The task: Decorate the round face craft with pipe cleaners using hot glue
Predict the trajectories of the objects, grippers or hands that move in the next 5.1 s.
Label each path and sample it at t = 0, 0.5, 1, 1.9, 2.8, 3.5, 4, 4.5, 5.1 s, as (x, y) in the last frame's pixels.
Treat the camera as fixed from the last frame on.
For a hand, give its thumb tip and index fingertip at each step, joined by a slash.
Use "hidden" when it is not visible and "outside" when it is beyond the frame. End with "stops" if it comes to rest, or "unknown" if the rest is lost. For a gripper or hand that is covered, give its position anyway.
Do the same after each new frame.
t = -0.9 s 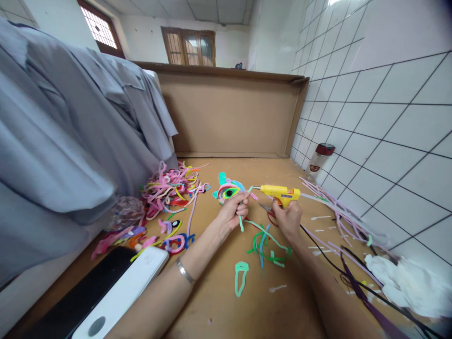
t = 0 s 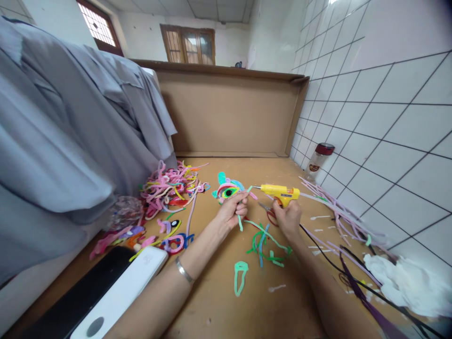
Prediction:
yellow hot glue gun: (282, 193) (283, 193) (284, 191) (281, 192) (300, 199) (301, 203) stops
round pipe-cleaner face craft: (230, 190) (230, 190) (230, 190) (230, 190) (230, 190) (232, 193) (235, 194) (235, 194) (242, 198)
short light green pipe cleaner: (240, 209) (241, 210) (241, 209) (241, 210) (226, 185) (229, 187) (234, 188) (235, 190) (242, 193)
left hand: (250, 194)/(245, 195) (252, 194)/(246, 195) (252, 194)/(246, 194) (251, 195)/(247, 196) (228, 178)/(223, 183) (224, 187)/(228, 186) (229, 190)/(233, 189) (229, 191)/(234, 191) (235, 195)/(240, 194)
right hand: (276, 198)/(278, 206) (275, 198)/(277, 206) (276, 198)/(280, 205) (274, 199)/(276, 205) (297, 204)/(309, 203) (262, 193)/(261, 190) (240, 185)/(241, 182) (241, 187)/(242, 184) (249, 191)/(247, 186)

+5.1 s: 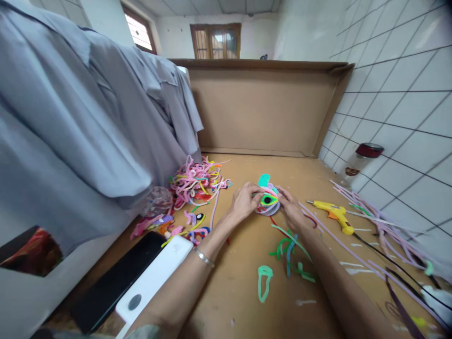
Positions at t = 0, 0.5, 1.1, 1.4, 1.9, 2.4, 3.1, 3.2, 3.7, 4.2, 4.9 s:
left hand: (261, 195)/(265, 194) (265, 198)/(268, 198) (267, 200)/(267, 203) (267, 200)/(268, 204) (264, 198)/(270, 200) (266, 200)/(270, 202) (267, 200)/(270, 204) (267, 201)/(269, 204) (265, 200)/(269, 202) (266, 202)/(268, 205) (262, 198)/(265, 199)
right hand: (275, 193)/(273, 187) (279, 196)/(275, 191) (279, 197)/(277, 192) (279, 197)/(276, 193) (278, 196)/(276, 193) (279, 197)/(276, 194) (278, 197)/(276, 194) (278, 197)/(276, 194) (278, 198)/(276, 194) (273, 202)/(277, 195) (277, 201)/(280, 195)

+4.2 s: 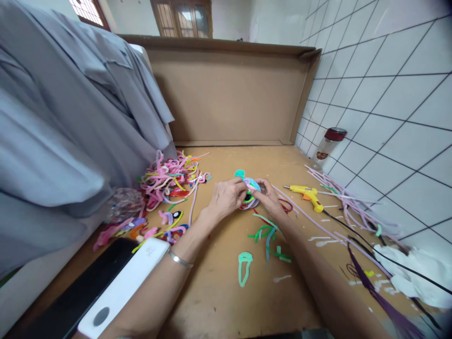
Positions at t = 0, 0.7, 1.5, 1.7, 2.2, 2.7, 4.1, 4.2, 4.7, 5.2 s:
round pipe-cleaner face craft: (249, 193) (248, 193) (248, 192) (249, 193) (248, 192) (249, 193) (257, 194) stops
right hand: (251, 191)/(254, 184) (254, 190)/(257, 184) (255, 189)/(258, 184) (255, 190)/(258, 184) (258, 188)/(258, 185) (257, 190)/(258, 185) (254, 192)/(262, 173) (255, 191)/(262, 175) (261, 190)/(267, 182) unknown

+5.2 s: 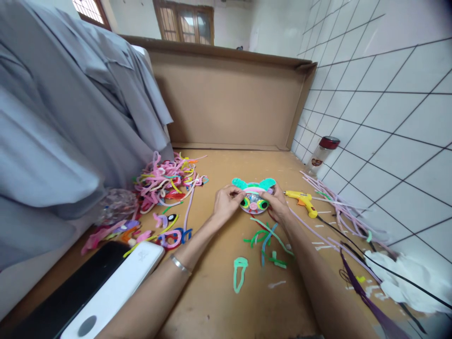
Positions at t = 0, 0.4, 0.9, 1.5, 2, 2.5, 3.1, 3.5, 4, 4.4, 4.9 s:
round pipe-cleaner face craft: (254, 199) (255, 199) (255, 199) (250, 197) (243, 196) (242, 196) (245, 197) stops
left hand: (244, 194)/(244, 197) (245, 196)/(244, 200) (246, 197)/(241, 199) (245, 193)/(239, 189) (242, 196)/(230, 184) (241, 197)/(232, 185) (242, 198)/(238, 185) stops

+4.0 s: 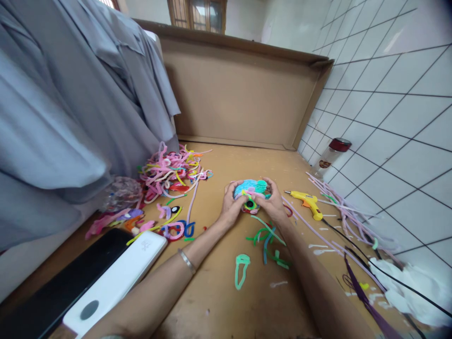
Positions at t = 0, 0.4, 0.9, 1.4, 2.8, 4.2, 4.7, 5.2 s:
right hand: (251, 195)/(262, 179) (251, 196)/(262, 179) (251, 194)/(261, 179) (251, 196)/(262, 178) (251, 196)/(262, 179) (256, 191)/(263, 191) (259, 190)/(264, 190) (258, 194)/(256, 190)

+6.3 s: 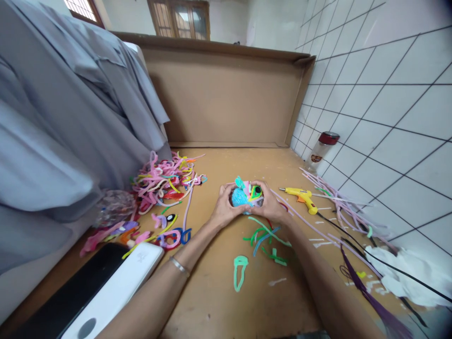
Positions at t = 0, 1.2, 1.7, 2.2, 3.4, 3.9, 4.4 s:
yellow hot glue gun: (302, 196) (302, 196) (302, 196) (303, 196) (273, 192) stops
right hand: (245, 208)/(249, 186) (246, 215)/(242, 190) (279, 181)/(278, 179) (296, 198)/(308, 199) (279, 196)/(279, 194) stops

